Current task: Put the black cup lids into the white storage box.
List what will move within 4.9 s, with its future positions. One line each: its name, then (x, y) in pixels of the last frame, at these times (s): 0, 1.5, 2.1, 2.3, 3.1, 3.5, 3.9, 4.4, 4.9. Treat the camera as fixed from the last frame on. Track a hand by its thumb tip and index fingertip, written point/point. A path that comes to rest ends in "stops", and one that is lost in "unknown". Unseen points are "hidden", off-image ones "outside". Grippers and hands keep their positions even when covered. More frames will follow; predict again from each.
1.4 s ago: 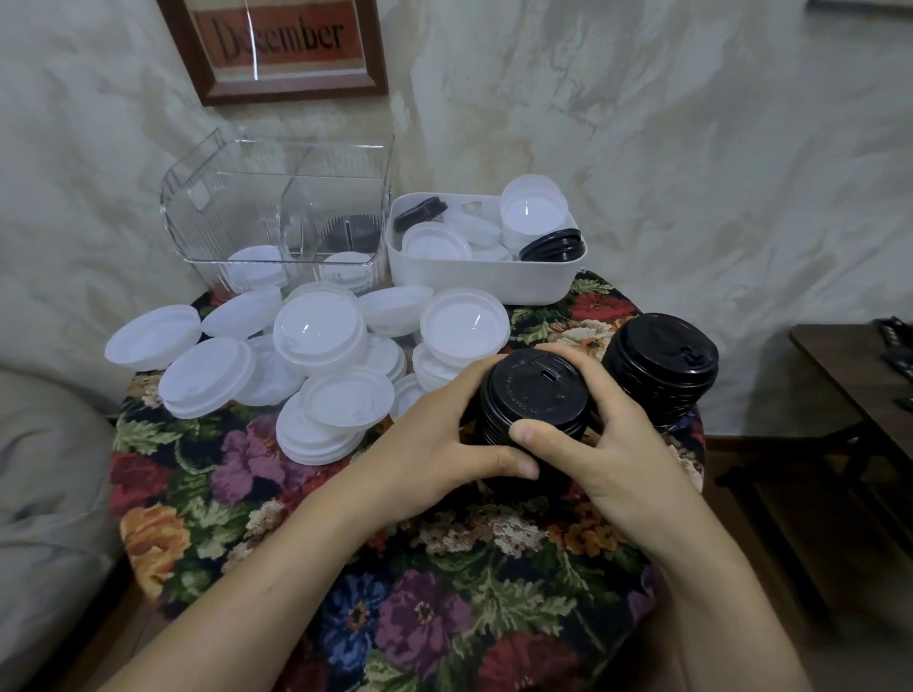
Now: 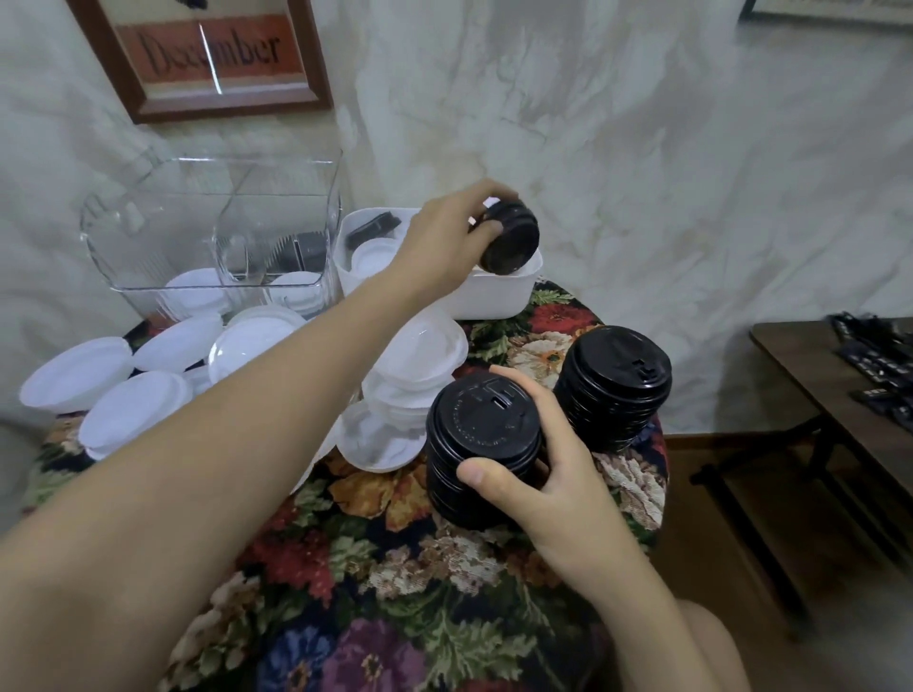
tall stack of black cup lids: (482, 451) (477, 460) (478, 482) (479, 482) (482, 472) stops
black cup lid: (509, 233) (425, 350) (477, 419) (477, 426) (478, 415) (475, 415) (474, 417) (472, 422) (475, 426)
black cup lid: (502, 248) hidden (378, 351) stops
left hand: (491, 225)/(511, 204) (445, 384)/(432, 310) (465, 452)/(476, 362) (470, 456)/(482, 363) (480, 481)/(462, 365) (480, 481)/(460, 354) (472, 480)/(456, 361) (459, 448)/(458, 369) (458, 484)/(460, 381)
right hand: (455, 469)/(483, 376) (458, 467)/(486, 369) (477, 488)/(512, 346) (492, 457)/(497, 357) (479, 452)/(479, 362) (473, 455)/(475, 368) (466, 461)/(473, 371) stops

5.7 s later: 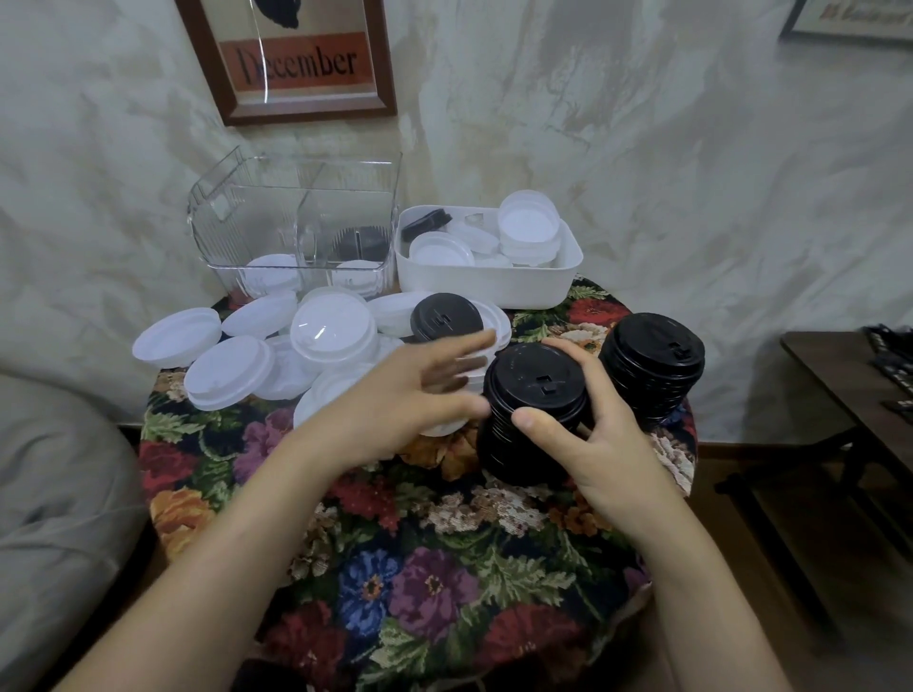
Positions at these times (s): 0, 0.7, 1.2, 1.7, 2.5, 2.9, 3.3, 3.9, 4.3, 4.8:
black cup lid: (445, 320) (506, 313) (533, 369) (541, 370) (543, 366) (544, 367) (543, 368) stops
left hand: (489, 406)/(500, 331) (499, 336)/(491, 280) (524, 394)/(541, 346) (546, 425)/(544, 345) (550, 424)/(534, 331) (548, 436)/(531, 333) (545, 432)/(520, 328) (546, 435)/(526, 348) stops
right hand: (517, 414)/(536, 344) (519, 413)/(541, 338) (526, 418)/(573, 313) (554, 392)/(555, 337) (557, 394)/(549, 336) (540, 396)/(534, 334) (540, 401)/(534, 336) (542, 410)/(531, 336) (533, 414)/(526, 340) (529, 411)/(535, 339)

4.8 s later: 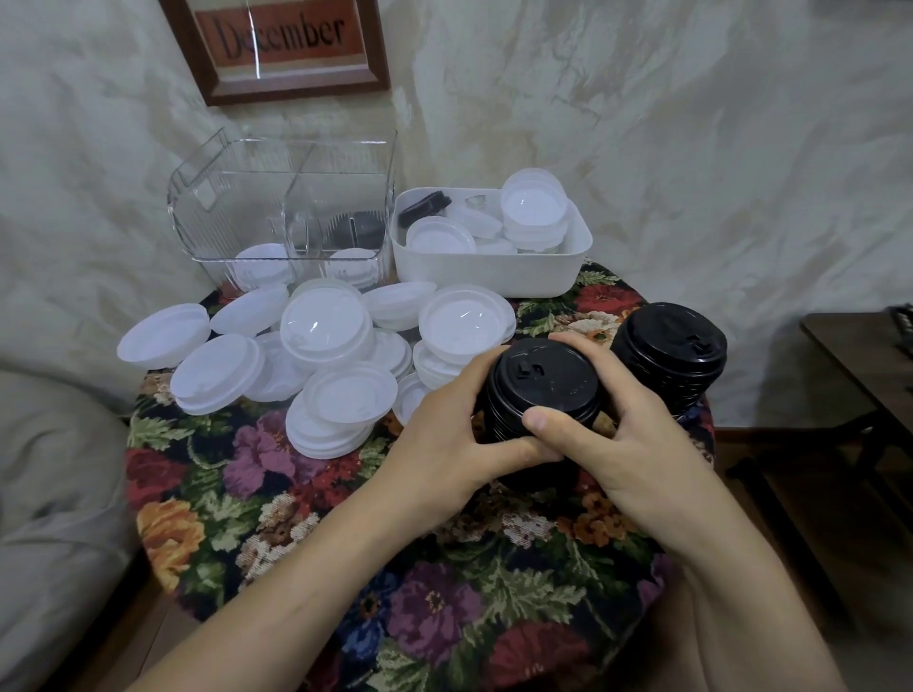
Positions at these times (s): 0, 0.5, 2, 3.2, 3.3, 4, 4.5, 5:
black cup lid: (424, 208) (424, 208) (552, 276) (549, 361) (549, 363) (547, 368) (547, 368) (545, 380)
left hand: (558, 441)/(533, 353) (448, 337)/(468, 272) (519, 311)/(535, 267) (556, 438)/(530, 326) (555, 435)/(530, 335) (554, 440)/(531, 346) (550, 444)/(530, 347) (551, 448)/(528, 349)
right hand: (534, 420)/(541, 339) (527, 415)/(544, 336) (530, 415)/(547, 333) (541, 397)/(551, 330) (539, 401)/(553, 331) (542, 402)/(539, 331) (548, 413)/(536, 331) (543, 419)/(525, 338)

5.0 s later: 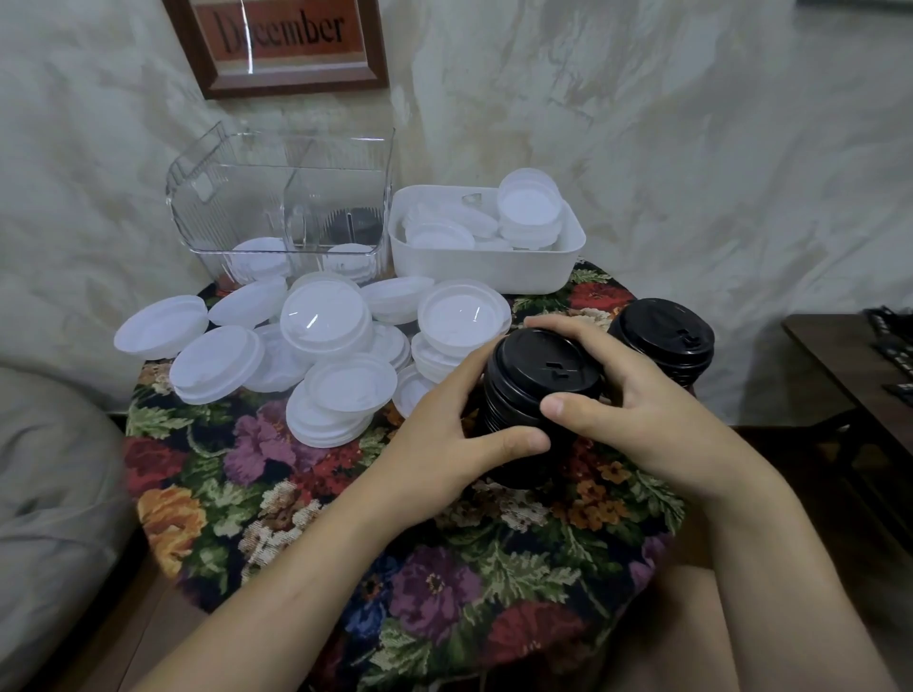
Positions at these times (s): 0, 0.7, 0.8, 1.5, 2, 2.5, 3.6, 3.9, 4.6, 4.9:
left hand: (549, 434)/(526, 340) (542, 431)/(524, 340) (541, 430)/(523, 341) (542, 439)/(524, 344) (544, 431)/(523, 338) (543, 427)/(523, 339) (536, 430)/(524, 342) (544, 442)/(523, 342) (541, 438)/(518, 339) (510, 386)/(521, 334)
right hand: (542, 405)/(524, 328) (553, 412)/(519, 332) (556, 411)/(521, 331) (530, 415)/(522, 335) (545, 372)/(534, 322) (545, 404)/(536, 323) (549, 415)/(523, 328) (539, 421)/(522, 335) (525, 424)/(530, 332) (530, 406)/(546, 313)

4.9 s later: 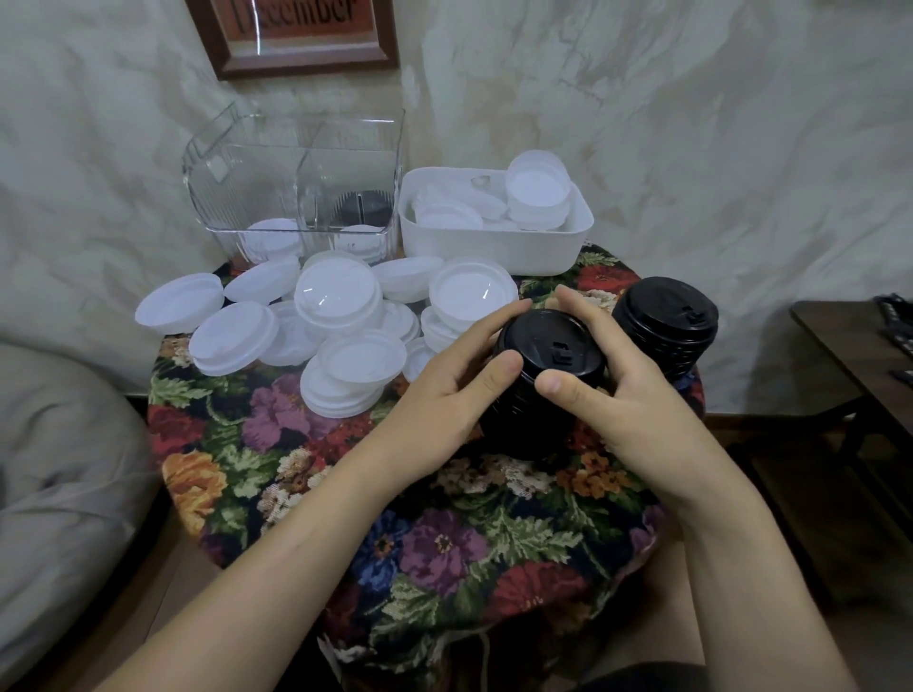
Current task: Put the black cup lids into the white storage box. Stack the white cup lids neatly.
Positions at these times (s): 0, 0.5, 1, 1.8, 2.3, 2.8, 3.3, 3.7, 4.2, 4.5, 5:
tall stack of black cup lids: (542, 387) (539, 388) (540, 386) (574, 389) (658, 423) (659, 429) (658, 418) stops
black cup lid: (551, 344) (546, 347) (547, 345) (587, 341) (679, 378) (686, 385) stops
white cup lid: (362, 357) (362, 357) (362, 357) (362, 357) (362, 357) (362, 357) (362, 357) (362, 357) (366, 354) (348, 368) (365, 450)
white cup lid: (422, 362) (422, 362) (422, 362) (422, 362) (422, 362) (422, 362) (422, 362) (422, 362) (422, 362) (429, 364) (436, 400)
left hand: (517, 356)/(528, 308) (511, 362)/(519, 313) (514, 359)/(528, 304) (565, 358)/(556, 293) (659, 400)/(645, 328) (607, 460)/(580, 372) (476, 547)/(464, 453) (358, 473)/(358, 412) (346, 390)/(349, 359) (334, 405)/(330, 402) (328, 425)/(340, 396)
right hand: (537, 374)/(553, 287) (544, 382)/(549, 310) (568, 378)/(568, 300) (621, 377)/(618, 306) (714, 404)/(706, 343) (712, 476)/(709, 381) (510, 623)/(530, 490) (390, 478)/(404, 387) (423, 384)/(420, 342) (432, 383)/(437, 382) (469, 389)/(462, 361)

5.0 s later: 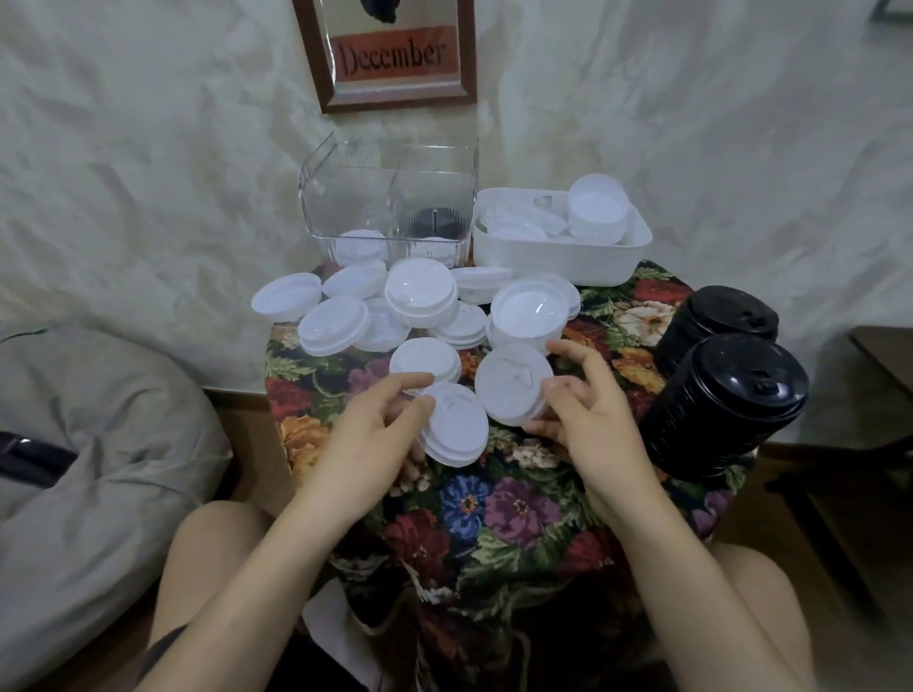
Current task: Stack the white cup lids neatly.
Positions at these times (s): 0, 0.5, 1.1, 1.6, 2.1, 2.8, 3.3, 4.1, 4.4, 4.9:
white cup lid: (452, 422) (472, 428) (475, 444) (485, 443) (485, 442) (484, 443) (488, 447) hidden hidden hidden
white cup lid: (514, 384) (507, 389) (483, 415) (487, 423) (486, 423) (487, 423) (498, 427) hidden hidden hidden
short stack of white cup lids: (425, 362) (425, 362) (425, 362) (425, 362) (425, 362) (428, 370) (469, 393) (488, 418) (489, 420) (511, 403)
left hand: (424, 396)/(432, 374) (443, 402)/(459, 382) (440, 412)/(465, 381) (471, 449)/(465, 382) (470, 440)/(467, 385) (427, 387)/(423, 368) (455, 405)/(454, 402) (476, 439)/(472, 377) (477, 435)/(474, 379) (458, 349)/(463, 333)
right hand: (546, 373)/(541, 349) (534, 387)/(535, 352) (482, 438)/(497, 377) (487, 454)/(494, 369) (485, 450)/(490, 383) (484, 448)/(499, 379) (483, 449)/(508, 365) (486, 447)/(503, 376) (487, 447)/(507, 374) (512, 431)/(521, 370)

